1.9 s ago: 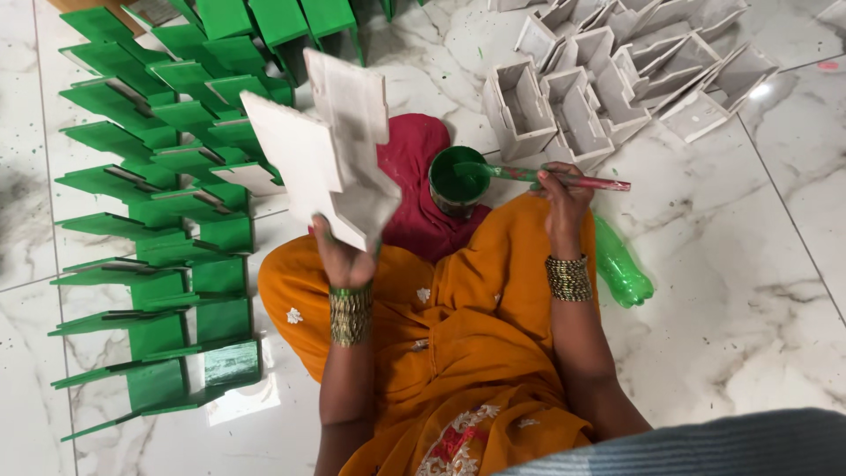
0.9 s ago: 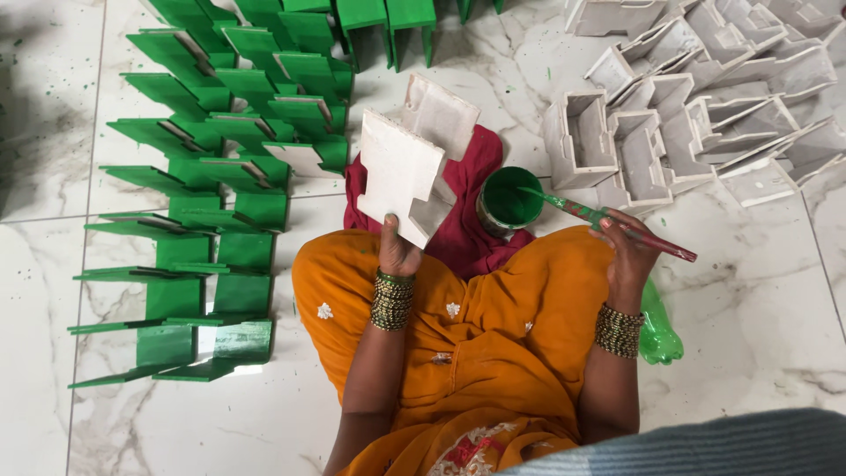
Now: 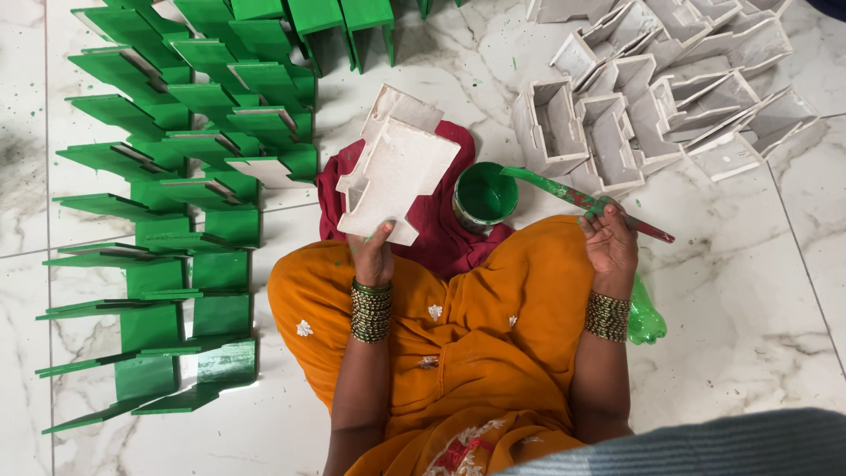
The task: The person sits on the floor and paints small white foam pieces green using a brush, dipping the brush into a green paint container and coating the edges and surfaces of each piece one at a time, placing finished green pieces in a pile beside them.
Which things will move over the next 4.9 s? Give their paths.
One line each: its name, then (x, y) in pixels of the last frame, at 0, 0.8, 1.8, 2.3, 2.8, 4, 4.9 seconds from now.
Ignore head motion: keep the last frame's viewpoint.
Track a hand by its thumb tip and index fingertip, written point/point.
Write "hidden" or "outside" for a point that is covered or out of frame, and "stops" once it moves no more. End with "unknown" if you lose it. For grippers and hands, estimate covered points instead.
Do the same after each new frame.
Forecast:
white U-shaped foam piece: (394, 172) (412, 160) (417, 145) (420, 146) (419, 142) (435, 154) (415, 159)
red-handled paintbrush: (588, 202) (613, 200) (508, 248) (499, 253) (500, 244) (508, 252) (563, 221)
left hand: (389, 224)/(368, 199) (422, 194)/(350, 173) (416, 188)/(360, 167) (413, 188)/(361, 166) (419, 188)/(360, 162) (425, 198)/(365, 166) (412, 195)/(340, 171)
right hand: (611, 204)/(613, 200) (647, 223)/(648, 207) (502, 269)/(523, 256) (493, 263)/(509, 254) (492, 255)/(508, 247) (501, 261)/(517, 256) (589, 233)/(599, 222)

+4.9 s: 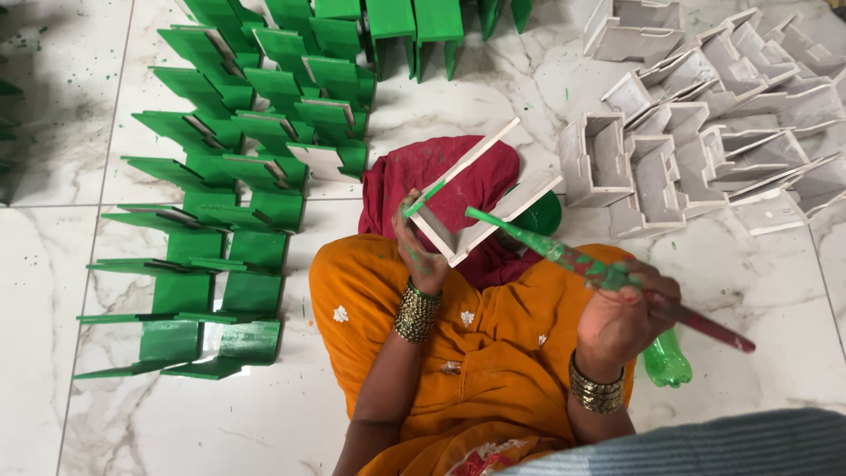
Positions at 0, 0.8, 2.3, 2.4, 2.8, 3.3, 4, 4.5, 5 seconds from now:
red-handled paintbrush: (608, 275) (582, 283) (552, 303) (545, 306) (536, 299) (533, 287) (507, 264) (527, 281) (587, 247)
right hand: (632, 290)/(641, 281) (590, 281)/(612, 275) (546, 306)/(575, 308) (536, 302)/(563, 304) (521, 292)/(542, 295) (519, 278)/(537, 281) (506, 287)/(494, 276) (522, 286)/(509, 281) (573, 241)/(601, 236)

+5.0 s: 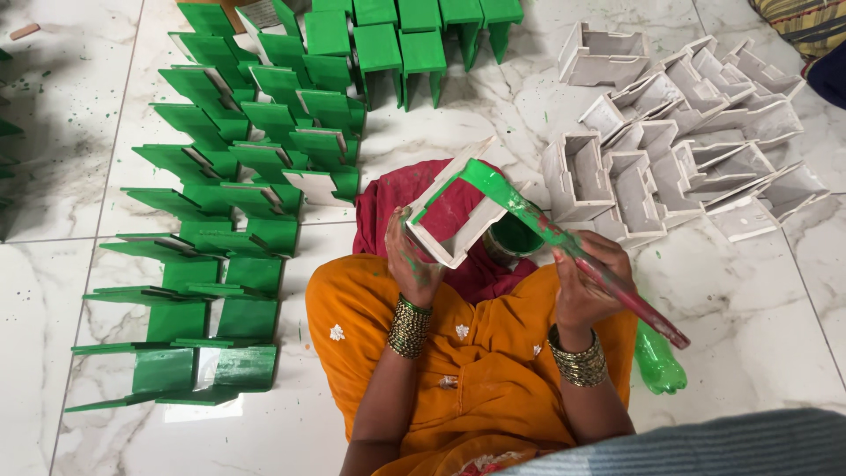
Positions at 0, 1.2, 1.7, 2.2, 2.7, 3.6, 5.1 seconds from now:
white U-shaped foam piece: (456, 208) (463, 206) (456, 203) (459, 205) (465, 209) (400, 187) (400, 178)
red-handled paintbrush: (574, 250) (593, 249) (568, 266) (571, 266) (616, 230) (582, 228) (582, 226)
left hand: (450, 240)/(404, 215) (458, 242)/(403, 213) (457, 240)/(398, 210) (454, 240)/(400, 209) (457, 244)/(403, 211) (392, 234)/(388, 217) (388, 223)/(397, 211)
right hand: (560, 245)/(586, 239) (577, 237)/(602, 234) (557, 265)/(556, 267) (554, 264)/(565, 269) (595, 224)/(617, 222) (561, 227)/(578, 221) (565, 223)/(580, 220)

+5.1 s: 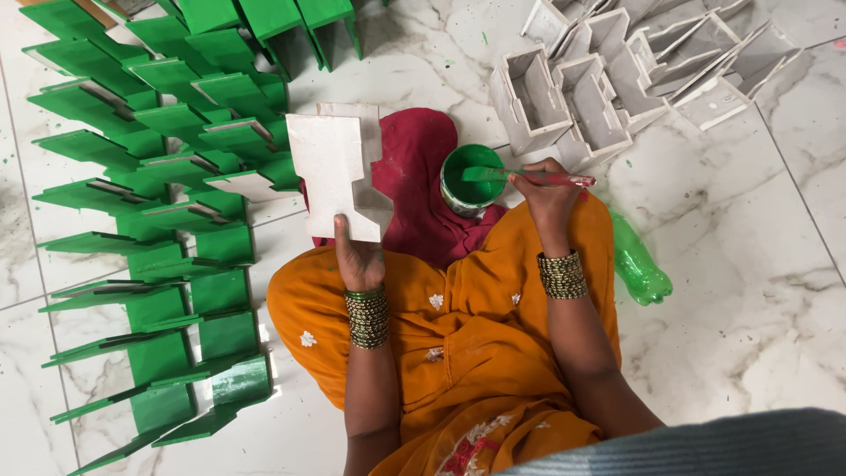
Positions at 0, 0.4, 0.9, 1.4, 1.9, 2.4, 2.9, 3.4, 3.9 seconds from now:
white U-shaped foam piece: (336, 172) (338, 171) (340, 173) (349, 168) (375, 168) (409, 183) (441, 206) stops
red-handled paintbrush: (529, 176) (525, 176) (542, 174) (577, 161) (533, 213) (535, 207) (508, 196) (507, 191) (524, 189)
left hand: (336, 222)/(344, 204) (340, 219)/(345, 200) (350, 218)/(333, 203) (384, 206)/(297, 218) (394, 206)/(325, 208) (418, 226)/(343, 185) (429, 243)/(372, 185) stops
right hand: (512, 176)/(526, 170) (500, 164)/(513, 169) (532, 171)/(546, 165) (582, 160)/(597, 154) (539, 219)/(555, 200) (510, 211)/(534, 189) (481, 201)/(492, 185) (477, 196)/(491, 180) (501, 187)/(522, 169)

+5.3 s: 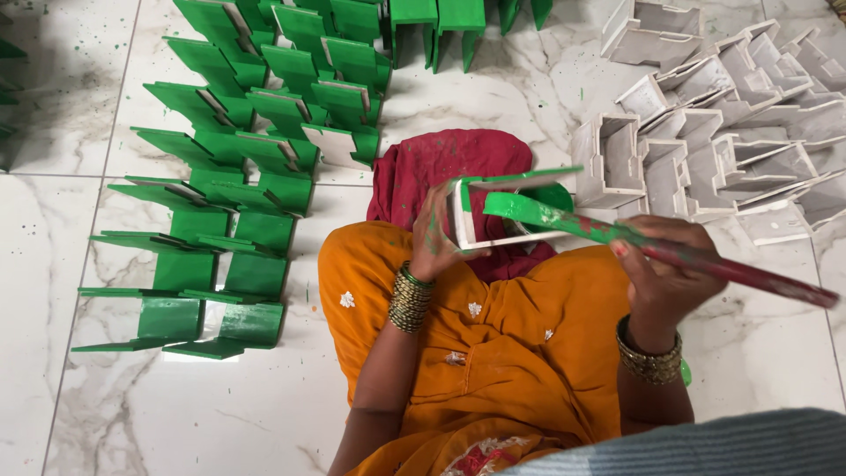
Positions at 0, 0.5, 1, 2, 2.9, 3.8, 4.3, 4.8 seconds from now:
white U-shaped foam piece: (509, 212) (439, 159) (418, 153) (419, 153) (439, 160) stops
red-handled paintbrush: (654, 249) (589, 312) (519, 326) (507, 331) (612, 321) (572, 321) (571, 320) (596, 335)
left hand: (489, 247)/(453, 179) (451, 212)/(396, 211) (429, 205)/(380, 206) (431, 202)/(378, 206) (424, 208)/(421, 194) (425, 208)/(434, 196) (430, 217)/(430, 200) (444, 212)/(421, 200)
right hand: (620, 239)/(646, 235) (594, 324)/(617, 319) (514, 331)/(537, 327) (498, 334)/(518, 328) (579, 307)/(600, 298) (544, 304)/(546, 295) (545, 303)/(545, 295) (564, 312)/(569, 305)

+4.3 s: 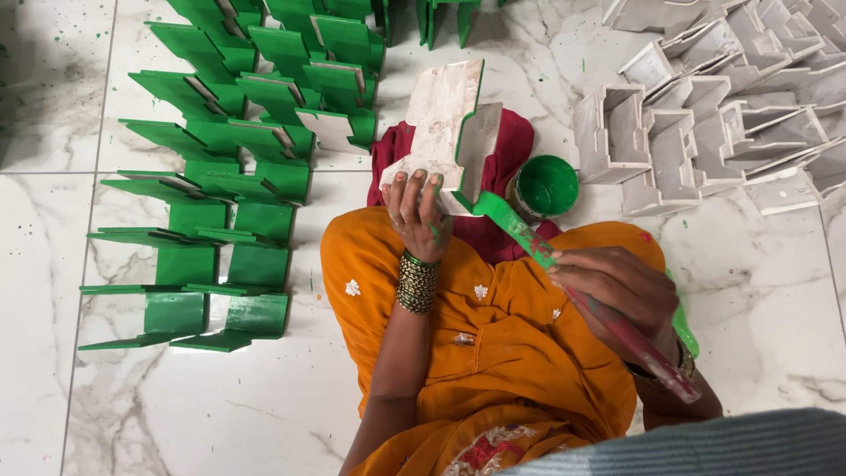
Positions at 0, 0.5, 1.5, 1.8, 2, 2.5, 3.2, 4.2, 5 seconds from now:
white U-shaped foam piece: (447, 139) (444, 137) (440, 144) (444, 144) (443, 144) (440, 142) (437, 141) (444, 148) (418, 137)
red-handled paintbrush: (587, 295) (614, 309) (631, 292) (609, 280) (638, 291) (647, 303) (606, 278) (651, 271) (577, 196)
left hand: (434, 197)/(435, 179) (448, 192)/(425, 180) (458, 189)/(393, 172) (457, 189)/(392, 172) (462, 190)/(393, 175) (458, 196)/(401, 193) (455, 190)/(388, 184) (457, 201)/(378, 180) (438, 186)/(364, 163)
right hand: (560, 279)/(560, 271) (580, 287)/(585, 280) (594, 283)/(614, 273) (578, 277)/(597, 269) (605, 283)/(628, 275) (641, 302)/(657, 292) (595, 276)/(611, 266) (635, 262)/(654, 256) (566, 200)/(570, 188)

